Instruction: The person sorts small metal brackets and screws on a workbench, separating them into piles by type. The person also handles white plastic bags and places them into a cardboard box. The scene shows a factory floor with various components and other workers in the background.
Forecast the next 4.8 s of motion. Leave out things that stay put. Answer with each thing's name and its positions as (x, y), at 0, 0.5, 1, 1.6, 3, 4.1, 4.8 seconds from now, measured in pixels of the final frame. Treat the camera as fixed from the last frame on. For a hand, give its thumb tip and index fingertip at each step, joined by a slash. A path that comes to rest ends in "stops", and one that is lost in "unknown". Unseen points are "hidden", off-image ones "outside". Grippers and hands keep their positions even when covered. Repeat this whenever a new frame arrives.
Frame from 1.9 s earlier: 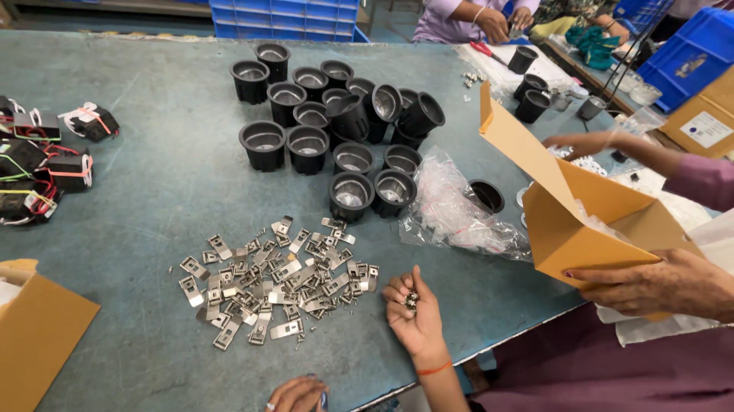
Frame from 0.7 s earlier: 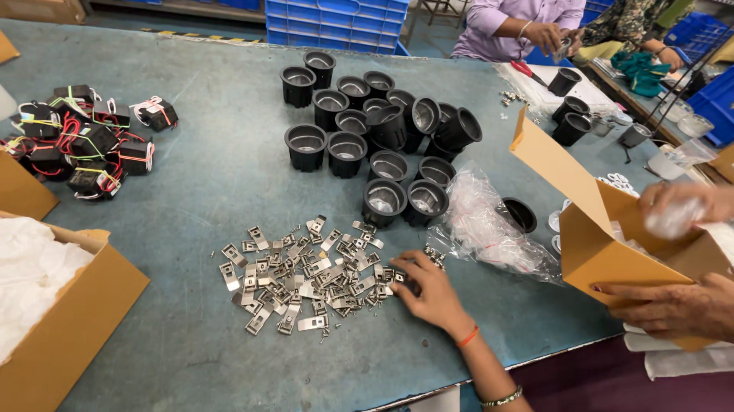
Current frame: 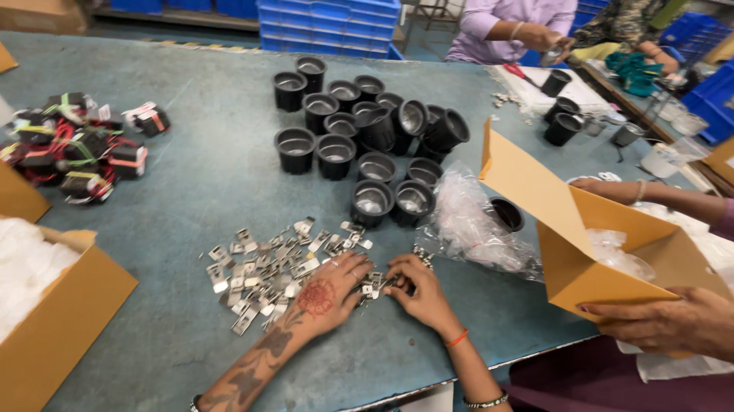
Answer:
left hand: (357, 295)/(369, 267) (350, 306)/(379, 276) (349, 305)/(364, 290) (350, 297)/(360, 276) (303, 242)/(309, 230) (203, 278)/(212, 252) (188, 311)/(202, 281)
right hand: (385, 291)/(388, 276) (390, 306)/(382, 288) (410, 302)/(411, 295) (410, 303)/(411, 299) (383, 298)/(383, 272) (414, 306)/(406, 291) (429, 286)/(421, 276)

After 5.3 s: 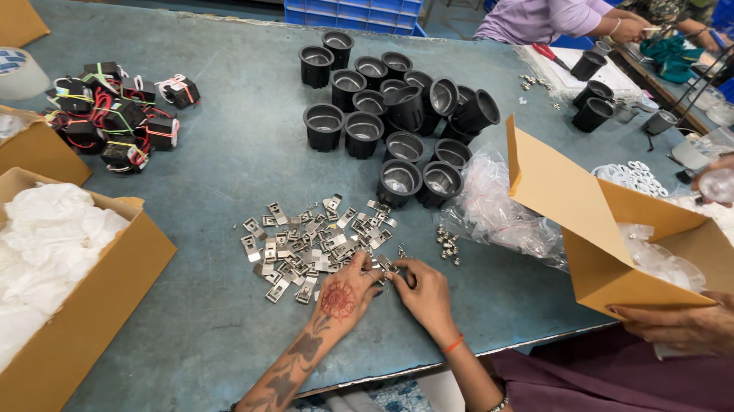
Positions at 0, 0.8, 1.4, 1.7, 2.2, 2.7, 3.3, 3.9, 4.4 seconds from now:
handful of tarnished metal brackets: hidden hidden (374, 263) (365, 261) (382, 305) hidden hidden hidden (174, 283)
small bunch of metal brackets: (392, 270) (392, 272) (418, 257) (437, 283) (437, 300) hidden hidden hidden hidden
left hand: (379, 292)/(381, 276) (364, 278)/(373, 268) (371, 256)/(371, 251) (359, 238)/(367, 245) (360, 277)/(385, 266) (368, 273)/(391, 267) (227, 273)/(232, 270) (199, 259)/(180, 236) (229, 231)/(243, 206)
right hand: (389, 275)/(397, 263) (386, 281)/(393, 270) (415, 262)/(413, 264) (439, 264)/(433, 263) (448, 284)/(434, 283) (375, 300)/(369, 282) (395, 283)/(391, 274) (399, 282)/(395, 275) (400, 280)/(397, 272)

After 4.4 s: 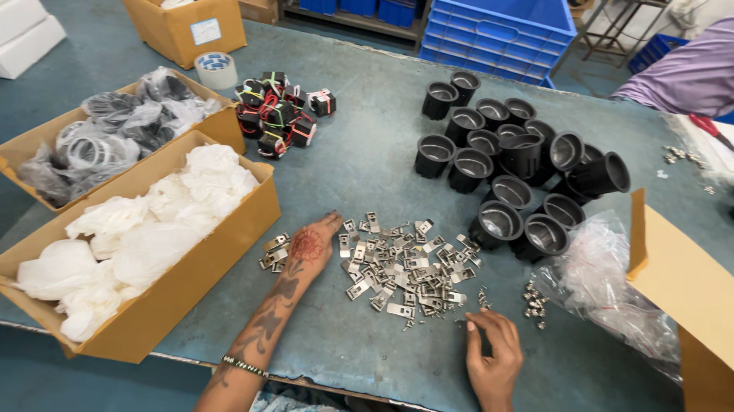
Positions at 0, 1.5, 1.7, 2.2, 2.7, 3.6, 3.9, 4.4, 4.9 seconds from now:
handful of silver metal brackets: hidden hidden hidden hidden (377, 286) hidden hidden hidden (393, 268)
small bunch of silver brackets: hidden hidden (460, 302) (475, 303) (491, 305) (448, 280) (434, 272) (448, 264) (471, 273)
left hand: (330, 228)/(347, 209) (396, 322)/(401, 310) (400, 323)/(397, 313) (388, 302)/(389, 298) (371, 291)/(376, 272) (414, 287)/(410, 273) (413, 297)/(410, 275) (414, 307)/(414, 281) (408, 273)/(409, 268)
right hand: (472, 324)/(472, 315) (458, 306)/(457, 300) (485, 307)/(475, 299) (431, 311)/(433, 303) (512, 305)/(505, 308) (426, 286)/(427, 262) (423, 276)/(421, 262) (445, 258)/(437, 261) (487, 254)/(468, 271)

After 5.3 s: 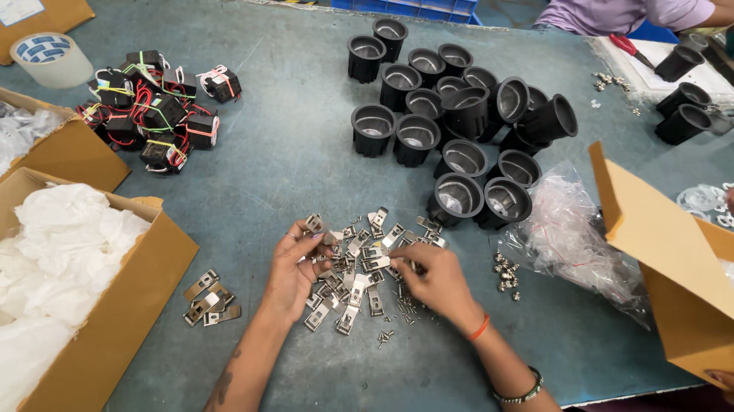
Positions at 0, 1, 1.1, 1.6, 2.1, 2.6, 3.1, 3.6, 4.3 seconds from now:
handful of silver metal brackets: (319, 232) (301, 237) (299, 239) (260, 251) (220, 265) stops
bunch of slotted silver brackets: hidden hidden hidden hidden hidden hidden (377, 245) (423, 237) hidden
left hand: (314, 234)/(319, 229) (303, 213)/(327, 208) (307, 215)/(328, 208) (268, 224)/(254, 221) (299, 239)/(296, 223) (328, 259)/(327, 247) (323, 236)/(328, 224) (319, 231)/(318, 237) (336, 273)/(330, 272)
right hand: (395, 261)/(394, 257) (296, 245)/(301, 224) (291, 247)/(293, 213) (369, 247)/(373, 241) (337, 305)/(327, 283) (365, 277)/(360, 265) (392, 239)/(379, 236) (406, 231)/(401, 237) (352, 281)/(357, 262)

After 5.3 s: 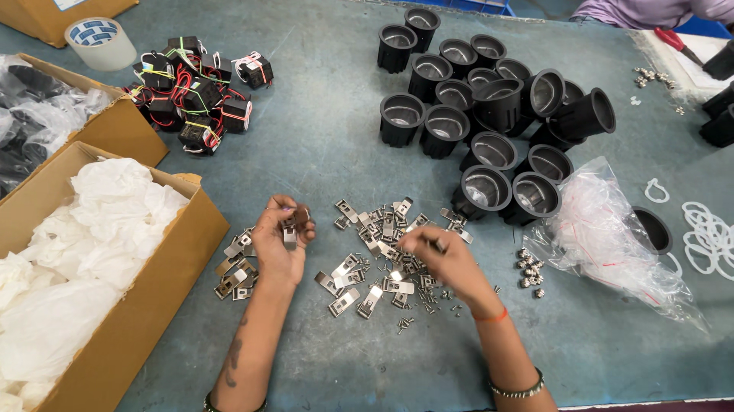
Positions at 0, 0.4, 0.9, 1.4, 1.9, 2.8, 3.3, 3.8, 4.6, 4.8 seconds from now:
handful of slotted metal brackets: (291, 225) (311, 237) (316, 239) (341, 259) (339, 243) (306, 228) (302, 248) (320, 265) (349, 252) (355, 255)
bunch of slotted silver brackets: (437, 245) (425, 257) (409, 273) (432, 239) (414, 251) (406, 257) (401, 260) (432, 253) (428, 254) (431, 262)
left hand: (286, 212)/(290, 206) (319, 213)/(328, 208) (335, 240)/(330, 239) (354, 271)/(347, 263) (360, 253)/(351, 253) (326, 224)/(331, 227) (323, 271)/(319, 258) (329, 289)/(330, 276) (354, 236)/(355, 224) (339, 219)/(358, 226)
right hand: (405, 248)/(401, 247) (392, 296)/(387, 278) (391, 284)/(398, 276) (435, 232)/(429, 224) (421, 231)/(398, 230) (367, 296)/(361, 277) (385, 260)/(386, 258) (435, 230)/(420, 232) (438, 226)/(421, 238) (444, 236)/(427, 249)

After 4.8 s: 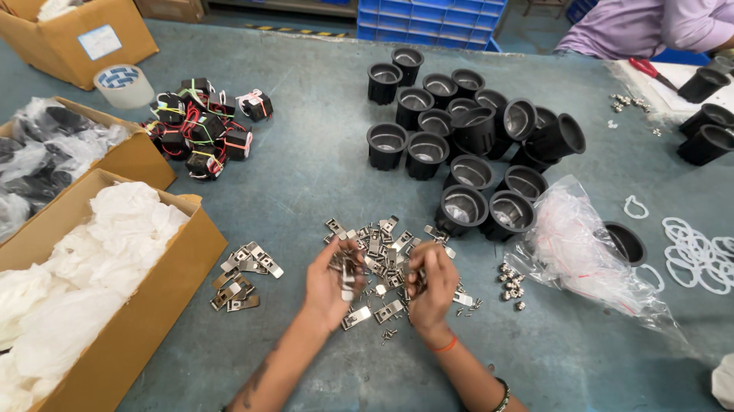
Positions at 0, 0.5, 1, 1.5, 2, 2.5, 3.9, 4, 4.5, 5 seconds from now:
handful of slotted metal brackets: (345, 271) (362, 299) (272, 276) (258, 258) (234, 275) stops
few slotted metal brackets: hidden (325, 310) (325, 310) (325, 310) (322, 309) (324, 294) (327, 259) (323, 260) hidden hidden
left hand: (334, 240)/(353, 246) (351, 260)/(370, 258) (251, 239)/(265, 254) (252, 252)/(244, 232) (322, 320)/(325, 299) (309, 293)/(318, 287) (331, 230)/(324, 252) (332, 235)/(329, 248) (351, 274)/(364, 248) (344, 266)/(356, 249)
right hand: (431, 253)/(416, 266) (344, 306)/(351, 280) (362, 279)/(359, 257) (374, 248)/(375, 245) (353, 325)/(341, 307) (354, 300)/(350, 284) (383, 265)/(390, 255) (372, 275)/(381, 261) (388, 275)/(390, 267) (451, 244)/(446, 235)

